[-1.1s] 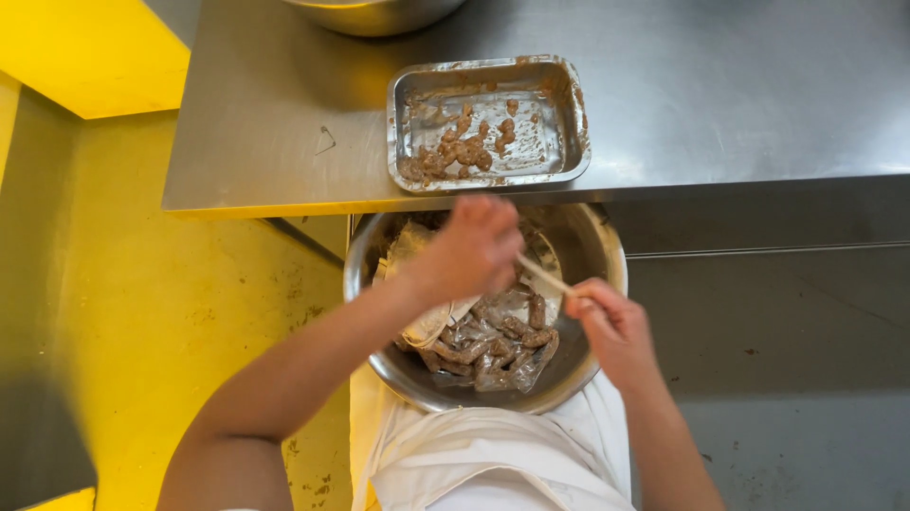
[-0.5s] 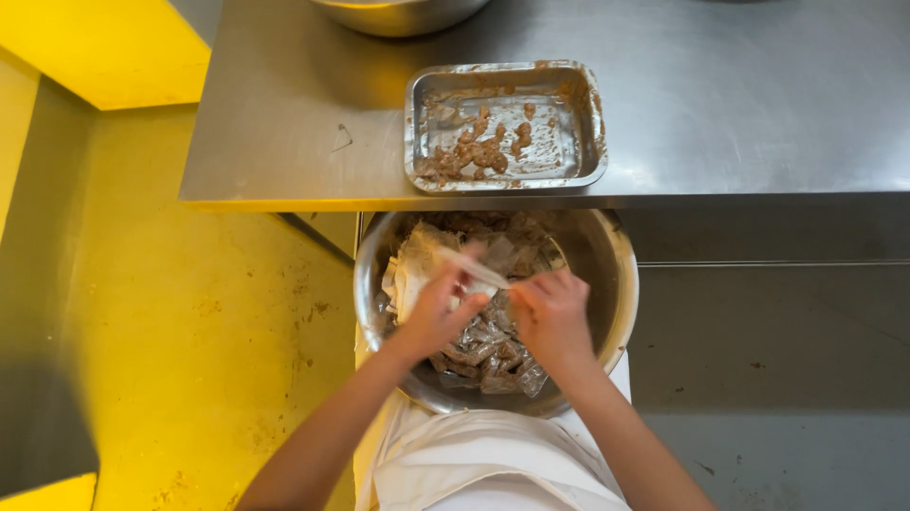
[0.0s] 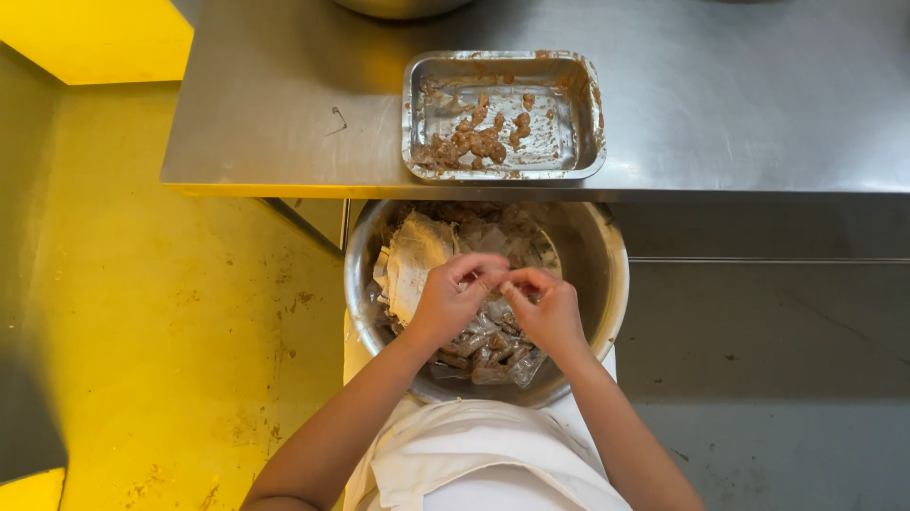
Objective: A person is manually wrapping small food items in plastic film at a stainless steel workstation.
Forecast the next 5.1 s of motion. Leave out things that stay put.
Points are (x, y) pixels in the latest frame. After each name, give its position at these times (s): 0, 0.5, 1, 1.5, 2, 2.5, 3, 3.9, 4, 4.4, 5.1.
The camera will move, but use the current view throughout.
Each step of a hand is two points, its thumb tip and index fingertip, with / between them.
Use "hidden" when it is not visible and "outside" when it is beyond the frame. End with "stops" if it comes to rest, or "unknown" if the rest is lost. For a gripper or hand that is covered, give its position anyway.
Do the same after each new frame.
film-wrapped brown food roll: (500, 285) (500, 316) (493, 332) (512, 341) (471, 296) (527, 280) hidden hidden hidden hidden hidden
film-wrapped brown food roll: hidden hidden hidden hidden hidden hidden (537, 302) (541, 320) (535, 323) (510, 334) (516, 314)
cream cloth with dark stripes: (415, 264) (415, 264) (415, 264) (423, 264) (449, 282) (431, 280) stops
left hand: (504, 276)/(508, 274) (490, 323)/(493, 324) (489, 326)/(495, 321) (483, 297)/(490, 287) (460, 268)/(464, 268) (512, 304)/(528, 268) (505, 273)/(520, 260) (553, 300)/(554, 263) (549, 292)/(562, 272) (507, 235)/(502, 267) (510, 315)/(510, 302)
right hand: (503, 292)/(504, 283) (503, 319)/(498, 306) (498, 325)/(494, 321) (512, 314)/(502, 324) (478, 297)/(472, 306) (554, 270)/(545, 259) (538, 335)/(533, 318) (542, 297)/(528, 298) (536, 289)/(524, 291) (522, 300)/(512, 307) (516, 312)/(518, 328)

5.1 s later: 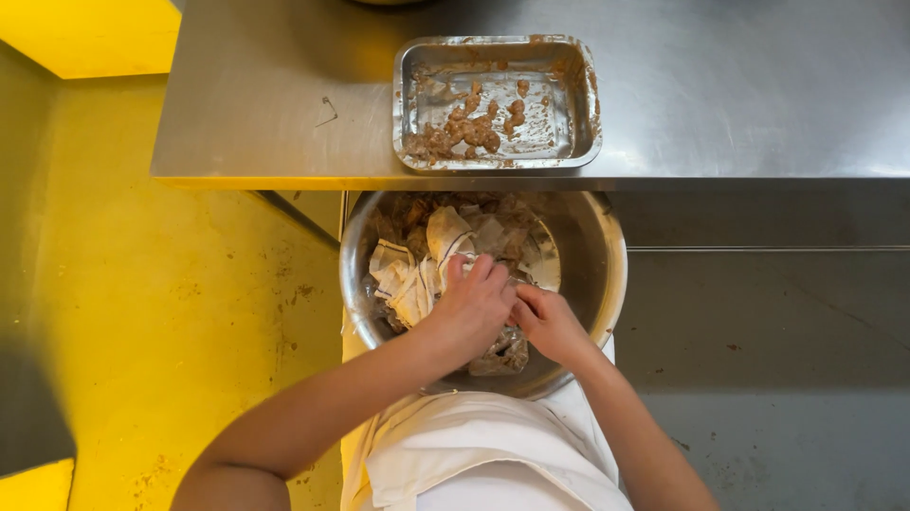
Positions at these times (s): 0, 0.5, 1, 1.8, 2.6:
film-wrapped brown food roll: (510, 305) (555, 231) (522, 135) (528, 225) (453, 301)
left hand: (504, 306)/(504, 294) (504, 181)/(518, 170) (509, 144)/(503, 141) (411, 204)/(428, 162) (367, 139)/(361, 137)
right hand: (511, 303)/(513, 319) (576, 252)/(562, 266) (533, 134)/(530, 144) (552, 244)/(549, 249) (470, 281)/(468, 282)

